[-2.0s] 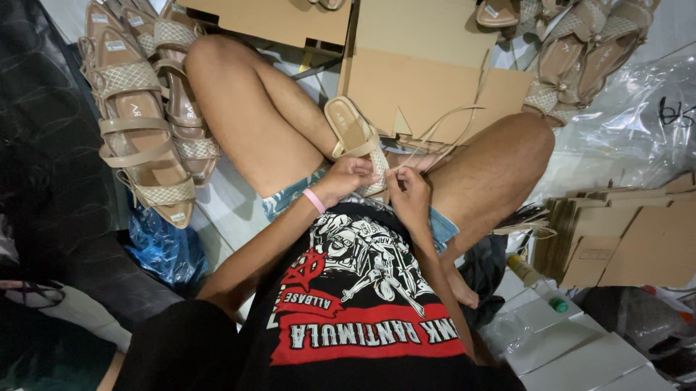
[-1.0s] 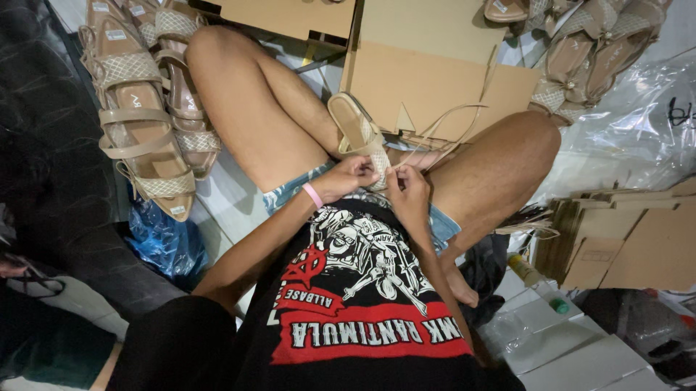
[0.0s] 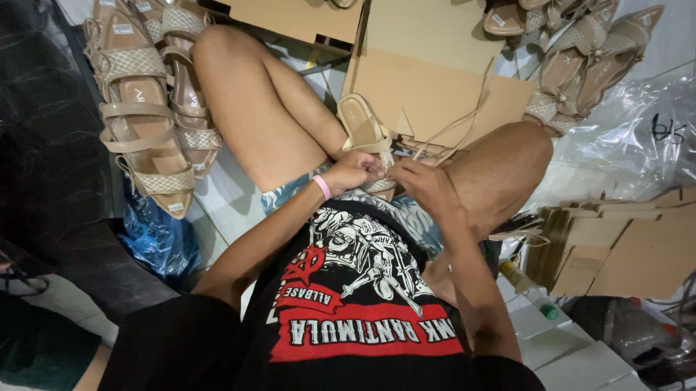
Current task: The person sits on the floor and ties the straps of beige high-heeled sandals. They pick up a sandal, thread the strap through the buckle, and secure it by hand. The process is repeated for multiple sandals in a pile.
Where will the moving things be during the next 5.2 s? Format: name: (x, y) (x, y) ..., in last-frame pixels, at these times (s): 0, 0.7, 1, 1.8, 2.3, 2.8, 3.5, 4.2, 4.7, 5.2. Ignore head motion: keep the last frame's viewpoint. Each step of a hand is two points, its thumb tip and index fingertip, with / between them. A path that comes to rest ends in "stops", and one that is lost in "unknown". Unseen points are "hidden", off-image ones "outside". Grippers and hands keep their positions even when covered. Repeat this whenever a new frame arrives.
beige sandal with woven strap: (369, 147) (369, 145) (369, 145) (370, 146) (371, 147) (372, 146) (372, 144) (376, 143) (378, 141) (387, 149)
thin beige lace: (437, 135) (437, 134) (438, 135) (439, 136) (438, 139) (438, 142) (443, 140) (444, 135) (438, 127) (412, 137)
left hand: (386, 177)/(388, 171) (385, 175)/(388, 172) (386, 176)/(386, 172) (387, 178)/(387, 175) (390, 179)/(386, 176) (388, 176)/(384, 175) (393, 175)/(388, 174) (386, 176)/(381, 173) (396, 165)/(392, 162) (408, 161)/(403, 164)
right hand: (399, 179)/(391, 174) (399, 174)/(392, 169) (395, 175)/(395, 166) (402, 174)/(391, 171) (405, 171)/(400, 166) (397, 173)/(396, 162) (406, 174)/(394, 166) (406, 180)/(396, 172) (412, 160)/(414, 144) (430, 142)/(417, 131)

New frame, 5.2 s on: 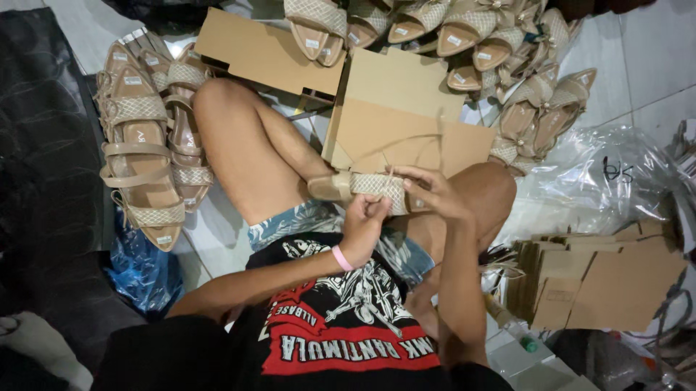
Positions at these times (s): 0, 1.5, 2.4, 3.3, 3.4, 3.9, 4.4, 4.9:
beige sandal with woven strap: (368, 188) (377, 188) (379, 189) (378, 190) (379, 191) (374, 190) (381, 191) (382, 191)
thin beige lace: (389, 178) (382, 122) (419, 139) (398, 149) (397, 148) (396, 150) (418, 182) (411, 135)
left hand: (387, 200)/(382, 202) (371, 191)/(382, 184) (374, 188)/(382, 183) (382, 188)/(382, 184) (381, 190)/(382, 185) (379, 178)/(380, 174) (391, 177)/(390, 173) (388, 181)/(387, 176)
right hand: (405, 183)/(394, 173) (393, 163)/(379, 152) (452, 103)/(456, 98) (408, 165)/(400, 161) (404, 165)/(396, 161) (413, 167)/(408, 162) (494, 192)/(469, 180) (427, 106)/(432, 86)

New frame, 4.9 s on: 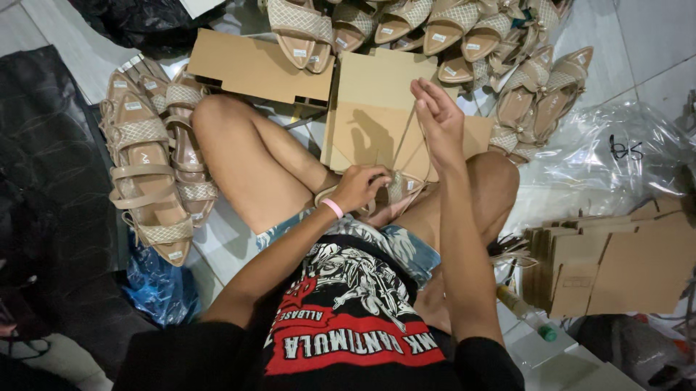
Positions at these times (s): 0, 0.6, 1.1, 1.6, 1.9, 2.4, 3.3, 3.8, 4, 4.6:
thin beige lace: (406, 133) (405, 130) (407, 124) (395, 122) (388, 124) (389, 125) (389, 127) (403, 170) (409, 176) (410, 191)
left hand: (387, 180)/(386, 176) (388, 181)/(388, 178) (388, 183)/(388, 181) (374, 196)/(383, 175) (378, 192)/(384, 182) (376, 189)/(384, 181) (378, 189)/(384, 182) (389, 178)/(386, 174) (388, 173)/(389, 168) (386, 190)/(389, 184)
right hand: (419, 102)/(422, 82) (419, 83)/(422, 66) (428, 65)/(420, 57) (404, 167)/(405, 161) (387, 173)/(390, 169) (387, 168)/(389, 166) (386, 167)/(388, 165) (428, 150)/(419, 161) (440, 185)/(426, 196) (428, 195)/(429, 204)

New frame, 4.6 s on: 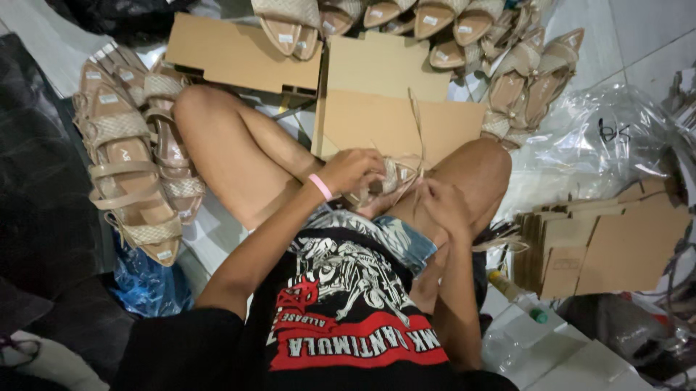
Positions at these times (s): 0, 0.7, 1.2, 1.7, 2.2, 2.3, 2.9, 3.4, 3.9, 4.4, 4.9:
beige sandal with woven strap: (375, 177) (366, 150) (368, 156) (370, 163) (366, 163) (367, 165) (365, 164) (366, 163) (365, 166) stops
thin beige lace: (402, 179) (401, 178) (404, 178) (399, 194) (406, 178) (401, 162) (351, 170) (358, 167) (364, 152) (389, 153) (417, 181)
left hand: (379, 179)/(381, 172) (354, 137)/(357, 130) (365, 134)/(364, 133) (371, 134)/(368, 133) (366, 133)/(365, 132) (370, 135)/(369, 135) (374, 148)/(375, 147) (373, 145)/(372, 143) (375, 149)/(373, 142) (373, 145)/(375, 142) (369, 141)/(369, 144)
right hand: (421, 183)/(422, 191) (425, 200)/(418, 202) (423, 207)/(414, 203) (422, 233)/(420, 230) (418, 224)/(415, 214) (411, 194)/(410, 187) (362, 182)/(357, 175) (364, 174)/(365, 172) (378, 157)/(383, 152) (412, 153)/(414, 153) (461, 192)/(469, 200)

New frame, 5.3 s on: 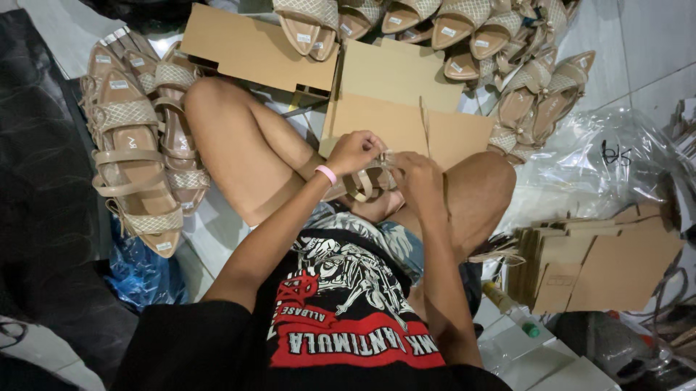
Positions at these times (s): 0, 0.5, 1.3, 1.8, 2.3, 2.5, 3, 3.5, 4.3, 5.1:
beige sandal with woven strap: (370, 178) (372, 181) (372, 180) (373, 149) (371, 147) (370, 148) (368, 149) (367, 160) (369, 165) (370, 165)
thin beige lace: (387, 165) (397, 225) (392, 185) (390, 163) (381, 157) (383, 158) (382, 154) (376, 164) (377, 197) (380, 193)
left hand: (380, 145)/(379, 147) (380, 156)/(378, 154) (376, 186)/(385, 156) (375, 159)/(379, 133) (374, 156)/(375, 147) (378, 156)/(377, 149) (375, 152)/(372, 143) (372, 152)/(368, 150) (373, 154)/(367, 153) (370, 168)/(374, 157)
right hand: (392, 166)/(392, 156) (390, 179)/(393, 177) (385, 192)/(396, 179) (394, 153)/(395, 150) (385, 153)/(380, 155) (386, 156)/(384, 156) (384, 157)/(388, 153) (376, 168)/(379, 162) (379, 172)/(378, 176) (376, 188)/(376, 185)

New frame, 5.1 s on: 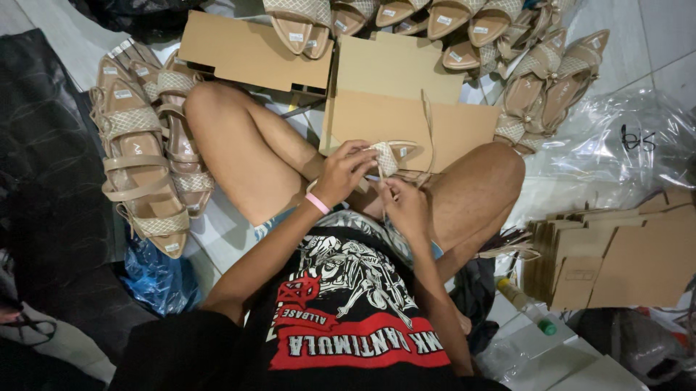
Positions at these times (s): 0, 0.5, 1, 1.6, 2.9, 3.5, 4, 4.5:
thin beige lace: (384, 190) (396, 185) (438, 170) (426, 161) (431, 175) (402, 165) (390, 161) (388, 147)
left hand: (372, 164)/(376, 153) (368, 163)/(378, 154) (377, 164)/(380, 153) (377, 160)/(379, 150) (376, 159)/(379, 150) (376, 161)/(381, 141) (377, 160)/(377, 137) (361, 154)/(375, 130)
right hand: (380, 185)/(380, 182) (407, 199)/(402, 196) (430, 175)/(434, 169) (408, 171)/(407, 155) (454, 158)/(457, 152) (400, 164)/(402, 164) (392, 162)/(395, 155) (395, 149)/(405, 142)

